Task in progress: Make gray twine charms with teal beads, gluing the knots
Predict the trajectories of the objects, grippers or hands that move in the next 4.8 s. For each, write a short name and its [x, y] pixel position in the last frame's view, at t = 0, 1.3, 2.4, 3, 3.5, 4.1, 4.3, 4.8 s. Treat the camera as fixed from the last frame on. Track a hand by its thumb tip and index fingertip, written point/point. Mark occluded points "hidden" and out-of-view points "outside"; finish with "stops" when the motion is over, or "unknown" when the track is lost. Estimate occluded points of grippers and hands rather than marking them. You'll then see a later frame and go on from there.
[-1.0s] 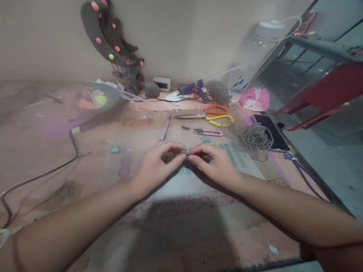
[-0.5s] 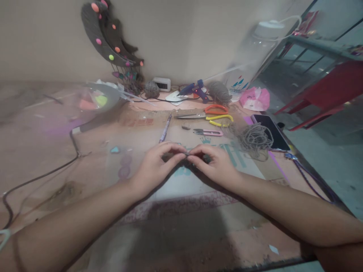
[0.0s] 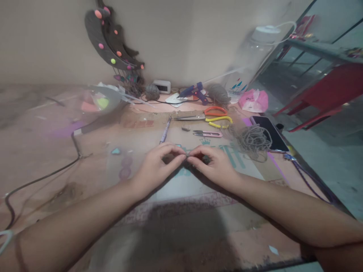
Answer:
gray twine charm with teal heart and flower: [187, 156] [191, 158] [193, 155] [193, 156] [193, 156] [187, 169] [199, 160] [189, 150]
gray twine charm with teal heart and flower: hidden [177, 146] [177, 146] [177, 146] [177, 146] [177, 151] [176, 152] [169, 140]
left hand: [183, 156]/[184, 157] [185, 158]/[186, 159] [188, 161]/[190, 157] [186, 160]/[191, 155] [186, 160]/[187, 163] [178, 156]/[183, 156] [170, 150]/[178, 152] [193, 166]/[190, 145]
right hand: [188, 159]/[187, 160] [192, 145]/[191, 148] [194, 148]/[196, 150] [195, 149]/[196, 150] [195, 149]/[196, 150] [192, 158]/[194, 162] [199, 152]/[203, 156] [190, 144]/[192, 147]

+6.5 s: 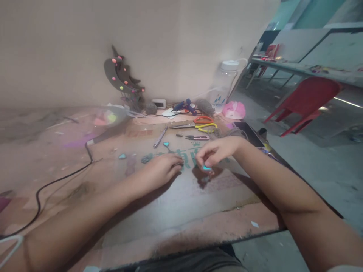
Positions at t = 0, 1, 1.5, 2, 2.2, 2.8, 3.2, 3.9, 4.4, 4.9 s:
gray twine charm with teal heart and flower: [208, 172] [204, 141] [191, 143] [178, 145] [180, 147] [182, 156] [181, 157] [177, 152] [174, 156] [174, 155]
left hand: [181, 166]/[183, 167] [191, 160]/[188, 174] [164, 208]/[174, 223] [181, 159]/[180, 146] [179, 161]/[182, 155] [180, 162]/[182, 162] [179, 163]/[179, 166] [172, 152]/[174, 149] [171, 152]/[170, 157] [171, 151]/[170, 157]
right hand: [207, 171]/[208, 171] [205, 136]/[208, 138] [192, 130]/[195, 136] [175, 139]/[181, 143] [177, 141]/[182, 144] [177, 144]/[182, 149] [178, 146]/[181, 150] [178, 149]/[180, 151] [179, 146]/[178, 146] [178, 148]/[179, 150]

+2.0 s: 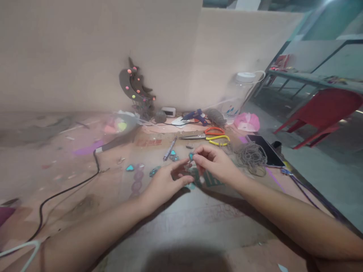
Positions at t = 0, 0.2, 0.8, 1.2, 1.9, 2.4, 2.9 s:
gray twine charm with teal heart and flower: [191, 162] [192, 163] [193, 173] [192, 174] [187, 167] [185, 172] [184, 171]
left hand: [193, 177]/[191, 161] [191, 179]/[194, 171] [191, 180]/[192, 179] [190, 181]/[190, 185] [183, 168]/[184, 164] [182, 169]/[180, 173] [182, 167]/[180, 173]
right hand: [190, 157]/[195, 160] [191, 158]/[194, 161] [190, 162]/[194, 166] [191, 164]/[194, 167] [190, 165]/[192, 168] [192, 163]/[189, 162] [190, 164]/[190, 166]

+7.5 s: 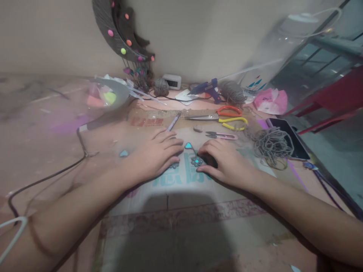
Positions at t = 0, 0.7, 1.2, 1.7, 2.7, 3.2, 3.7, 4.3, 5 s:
teal heart bead edged with twine: [124, 153] [124, 153] [124, 153] [131, 146] [155, 129] [160, 132] [158, 129] [158, 129] [180, 150]
left hand: [180, 160]/[184, 151] [158, 137]/[162, 132] unknown
right hand: [196, 169]/[199, 157] [201, 154]/[198, 148] unknown

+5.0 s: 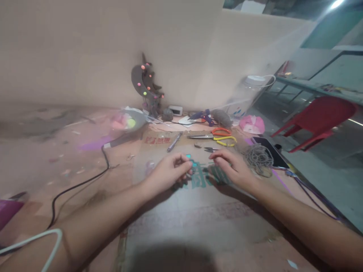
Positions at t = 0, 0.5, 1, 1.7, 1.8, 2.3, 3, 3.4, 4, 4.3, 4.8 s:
teal heart bead edged with twine: [188, 157] [202, 185] [181, 172] [178, 154] [177, 153] [179, 176] [175, 182] [177, 176] [187, 175] [189, 175] [180, 166]
gray twine strand: hidden [204, 182] [218, 159] [203, 164] [202, 164] [200, 168] [194, 174] [195, 168] [201, 171] [201, 170] [216, 155]
left hand: [195, 164]/[189, 167] [200, 184]/[199, 189] [191, 170]/[191, 165] [188, 154]/[184, 157] [188, 153]/[184, 157] [185, 165]/[182, 170] [181, 170]/[181, 173] [183, 164]/[183, 169] [199, 170]/[195, 165] [197, 163]/[197, 168] [190, 155]/[188, 161]
right hand: [216, 161]/[209, 164] [201, 181]/[202, 185] [222, 157]/[221, 157] [207, 164]/[203, 164] [206, 164]/[201, 162] [206, 163]/[202, 166] [200, 172]/[196, 176] [202, 168]/[197, 170] [205, 166]/[203, 171] [205, 166]/[203, 170] [218, 153]/[213, 154]

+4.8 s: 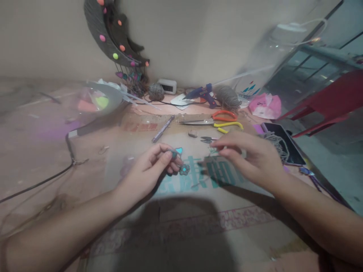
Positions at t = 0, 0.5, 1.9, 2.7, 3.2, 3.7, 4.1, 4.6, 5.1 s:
teal heart bead edged with twine: [174, 155] [179, 161] [196, 194] [185, 180] [192, 189] [184, 181] stops
gray twine strand: [214, 152] [244, 132] [252, 192] [223, 168] [202, 173] [196, 171] [194, 173] [198, 171] [201, 165]
left hand: [177, 152]/[174, 158] [179, 158]/[180, 163] [197, 195]/[193, 199] [188, 177]/[180, 184] [195, 186]/[192, 195] [188, 177]/[182, 187] [190, 180]/[182, 190] [193, 182]/[183, 192] [190, 180]/[182, 190]
right hand: [217, 150]/[210, 151] [246, 133]/[239, 129] [288, 165]/[229, 135] [229, 171]/[222, 168] [210, 164]/[208, 167] [203, 167]/[197, 158] [198, 175]/[192, 167] [204, 159]/[206, 165] outside/[337, 90]

